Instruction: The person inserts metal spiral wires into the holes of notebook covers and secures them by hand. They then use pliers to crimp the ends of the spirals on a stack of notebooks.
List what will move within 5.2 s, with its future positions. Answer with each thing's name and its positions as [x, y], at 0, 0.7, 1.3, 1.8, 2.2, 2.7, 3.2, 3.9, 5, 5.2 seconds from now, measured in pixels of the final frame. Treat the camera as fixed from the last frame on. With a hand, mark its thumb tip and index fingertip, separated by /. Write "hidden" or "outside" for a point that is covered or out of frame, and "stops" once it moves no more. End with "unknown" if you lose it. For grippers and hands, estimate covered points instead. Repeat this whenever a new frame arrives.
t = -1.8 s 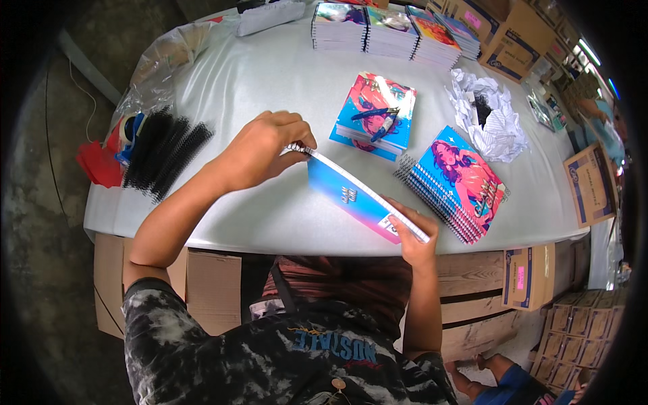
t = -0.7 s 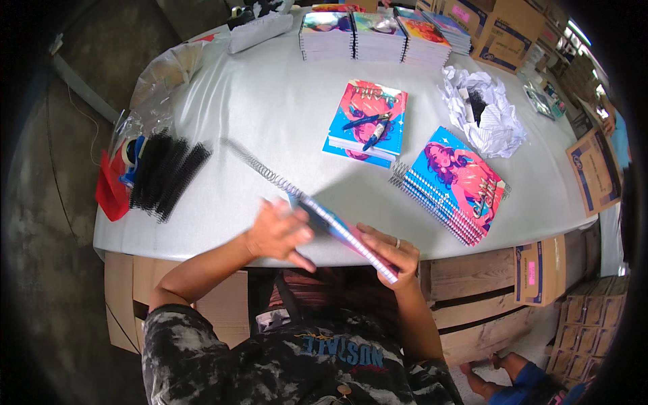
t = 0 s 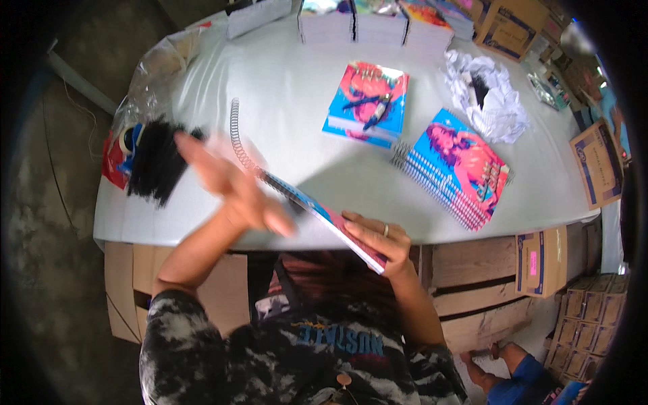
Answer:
pink and blue Glam Girl notebook: [326, 220] [322, 220] [339, 219] [331, 195] [317, 191] [352, 236] [356, 230] [364, 239] [461, 156] [459, 156]
black metal spiral coil: [246, 160] [261, 164] [285, 164] [300, 164] [306, 169] [377, 204] [385, 206] [382, 219] [483, 138] [483, 138]
left hand: [312, 237]/[280, 167] [326, 253]/[300, 186] [352, 254]/[337, 181] [360, 263]/[357, 186] [369, 266]/[370, 202] [326, 199]/[330, 184] [357, 195]/[365, 187] [364, 216]/[371, 204] [416, 121]/[409, 127] [354, 109]/[352, 90]
right hand: [350, 239]/[348, 220] [341, 240]/[336, 223] [343, 227]/[343, 204] [345, 228]/[343, 203] [343, 227]/[345, 201] [351, 213]/[361, 182] [367, 205]/[374, 191] [368, 221]/[380, 211] [488, 202]/[493, 194] [488, 204]/[492, 196]

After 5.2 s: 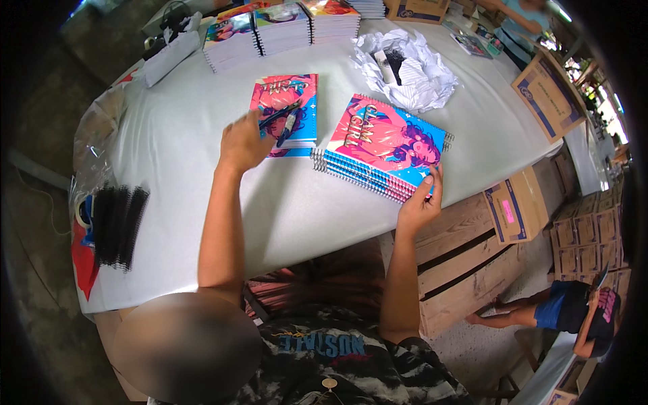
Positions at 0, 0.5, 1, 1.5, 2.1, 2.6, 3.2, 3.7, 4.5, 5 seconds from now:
pink and blue Glam Girl notebook: [285, 109] [275, 94] [272, 230] [266, 225] [273, 217] [280, 200] [280, 198] [275, 200] [271, 208] [279, 205]
black metal spiral coil: hidden hidden hidden hidden hidden [169, 231] [202, 192] [174, 219] [195, 191] [158, 196]
left hand: [267, 127]/[261, 109] [246, 111]/[244, 100] [226, 240]/[224, 223] [170, 240]/[163, 227] [130, 226]/[125, 230] [151, 230]/[159, 216] [198, 185]/[206, 204] [189, 166]/[184, 198] [207, 190]/[205, 175] [206, 187]/[205, 174]
right hand: [430, 178]/[432, 168] [408, 193]/[422, 177] [304, 239]/[302, 224] [296, 225]/[285, 215] [308, 224]/[303, 207] [313, 208]/[309, 186] [315, 205]/[309, 188] [312, 210]/[303, 195] stops

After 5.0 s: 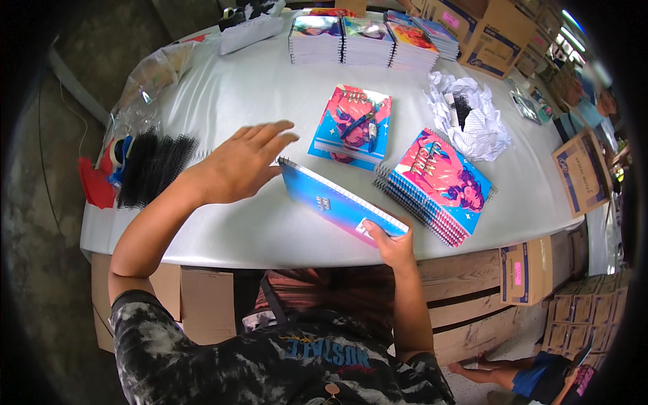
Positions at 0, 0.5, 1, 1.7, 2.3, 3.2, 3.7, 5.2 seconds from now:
pink and blue Glam Girl notebook: [339, 206] [330, 220] [319, 238] [303, 249] [301, 247] [302, 239] [306, 210] [337, 248]
black metal spiral coil: [228, 157] [246, 167] [248, 187] [241, 206] [251, 208] [297, 238] [291, 198] [363, 230]
left hand: [280, 166]/[285, 153] [298, 198]/[286, 148] [280, 243]/[239, 182] [274, 256]/[244, 187] [295, 255]/[268, 192] [332, 261]/[284, 172] [324, 312]/[343, 272] [335, 221]/[341, 215]
right hand: [367, 224]/[362, 205] [360, 235]/[353, 219] [340, 258]/[341, 237] [325, 264]/[321, 247] [323, 263]/[320, 246] [319, 259]/[319, 238] [332, 248]/[336, 222] [349, 230]/[363, 227]

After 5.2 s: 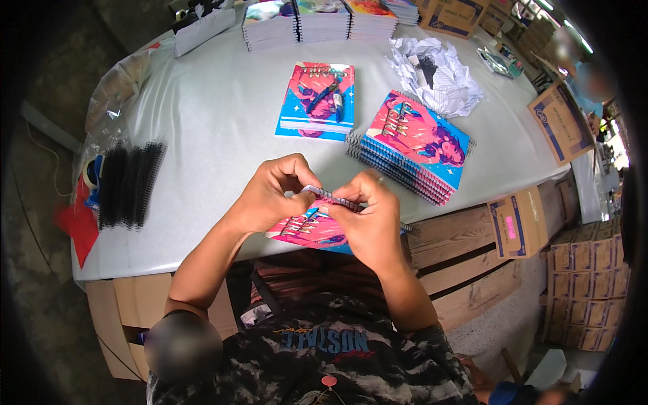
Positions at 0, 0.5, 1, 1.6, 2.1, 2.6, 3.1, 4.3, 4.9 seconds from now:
pink and blue Glam Girl notebook: [319, 225] [438, 105] [413, 140] [416, 135] stops
pink and blue Glam Girl notebook: [317, 94] [317, 94] [329, 91] [310, 70] [302, 199] [297, 193] [305, 186] [338, 168] [340, 169]
black metal spiral coil: [342, 201] [417, 138] [397, 163] [401, 158] stops
left hand: [311, 196]/[315, 188] [394, 95]/[379, 70] [331, 112]/[331, 97] [250, 65]/[258, 63] [255, 207]/[255, 190] [149, 205]/[140, 202] [132, 195]/[127, 197] [361, 280]/[363, 264] [264, 140]/[265, 151]
right hand: [327, 203]/[340, 197] [468, 167]/[487, 170] [448, 183]/[472, 179] [394, 177]/[418, 148] [335, 205]/[329, 191] [334, 206]/[328, 189] [341, 198]/[338, 178] [371, 187]/[376, 167] [372, 182]/[372, 163]

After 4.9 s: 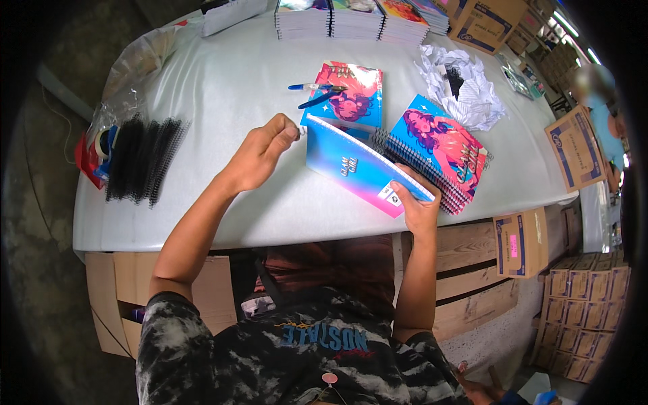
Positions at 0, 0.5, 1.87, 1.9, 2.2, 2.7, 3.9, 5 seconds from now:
pink and blue Glam Girl notebook: [364, 167] [365, 170] [313, 190] [311, 192] [316, 197] [325, 200] [310, 214] [319, 201]
black metal spiral coil: [302, 130] [253, 153] [206, 164] [204, 165] [224, 144] [241, 147] [230, 161] [270, 160]
left hand: [294, 128]/[292, 139] [303, 114]/[299, 119] [249, 165]/[249, 144] [249, 166]/[250, 142] [244, 167]/[247, 154] [296, 235]/[280, 171] [289, 231]/[234, 154] [313, 166]/[265, 103]
right hand: [393, 184]/[395, 165] [397, 186]/[395, 169] [346, 209]/[338, 194] [345, 210]/[337, 195] [351, 210]/[344, 197] [355, 215]/[351, 197] [328, 226]/[326, 205] [338, 208]/[330, 189]

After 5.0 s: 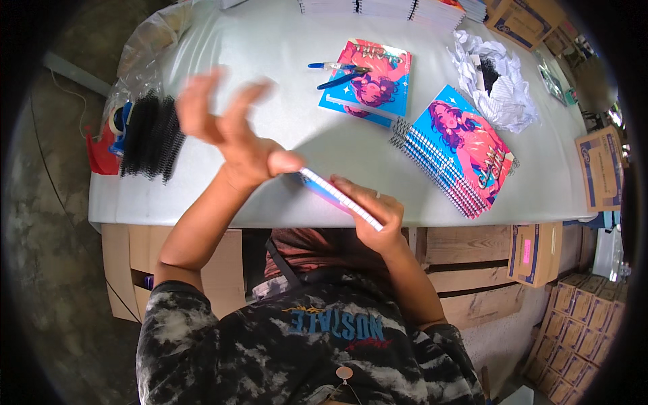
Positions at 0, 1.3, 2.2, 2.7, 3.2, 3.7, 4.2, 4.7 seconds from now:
pink and blue Glam Girl notebook: [329, 192] [315, 187] [317, 171] [318, 190] [345, 202] [502, 127] [471, 142] [465, 142]
black metal spiral coil: [273, 157] [284, 159] [295, 158] [354, 167] [368, 181] [537, 86] [493, 123] [491, 122]
left hand: [319, 165]/[269, 95] [345, 225]/[301, 132] [355, 253]/[358, 207] [310, 196]/[311, 168] [327, 174]/[332, 169] [460, 64]/[442, 45] [423, 108]/[414, 117] [372, 113]/[383, 102]
right hand: [348, 200]/[340, 182] [333, 204]/[323, 185] [330, 200]/[333, 171] [303, 232]/[311, 150] [348, 182]/[362, 174] [550, 237]/[554, 208] [487, 197]/[494, 189] [487, 203]/[493, 196]

